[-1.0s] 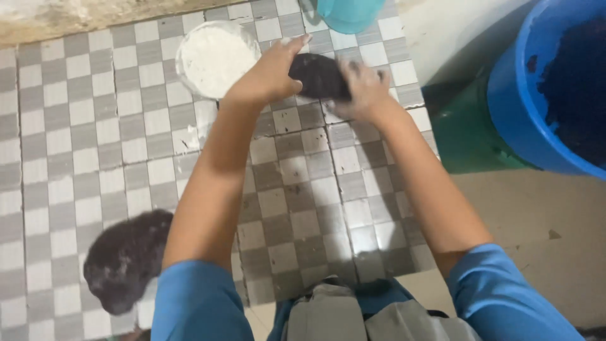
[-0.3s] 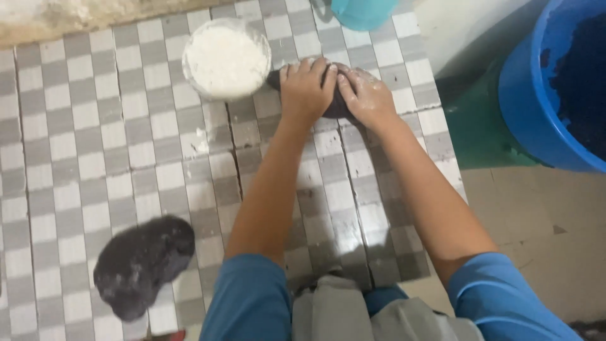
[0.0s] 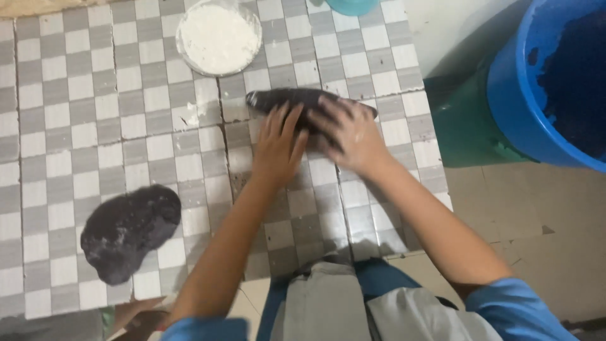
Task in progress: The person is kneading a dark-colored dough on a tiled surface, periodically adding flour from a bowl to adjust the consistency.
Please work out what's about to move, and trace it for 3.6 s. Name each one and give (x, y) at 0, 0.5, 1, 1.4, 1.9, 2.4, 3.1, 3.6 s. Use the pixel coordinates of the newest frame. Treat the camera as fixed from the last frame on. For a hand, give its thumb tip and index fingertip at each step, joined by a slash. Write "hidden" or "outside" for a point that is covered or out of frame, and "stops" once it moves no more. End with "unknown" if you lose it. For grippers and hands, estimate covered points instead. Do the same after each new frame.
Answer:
dark purple dough: (311, 108) (305, 144) (306, 197) (301, 146) (311, 170) (319, 193) (322, 190) (322, 190)
left hand: (304, 133)/(300, 106) (294, 116)/(289, 114) (312, 234)/(303, 198) (302, 107)/(280, 78) (316, 192)/(306, 161) (268, 195)/(246, 170) (224, 142)/(224, 128) (236, 105)/(212, 91)
right hand: (319, 144)/(310, 114) (301, 124)/(307, 118) (326, 241)/(317, 212) (305, 114)/(309, 86) (321, 187)/(317, 161) (362, 194)/(375, 155) (353, 191)/(356, 162) (358, 188)/(366, 160)

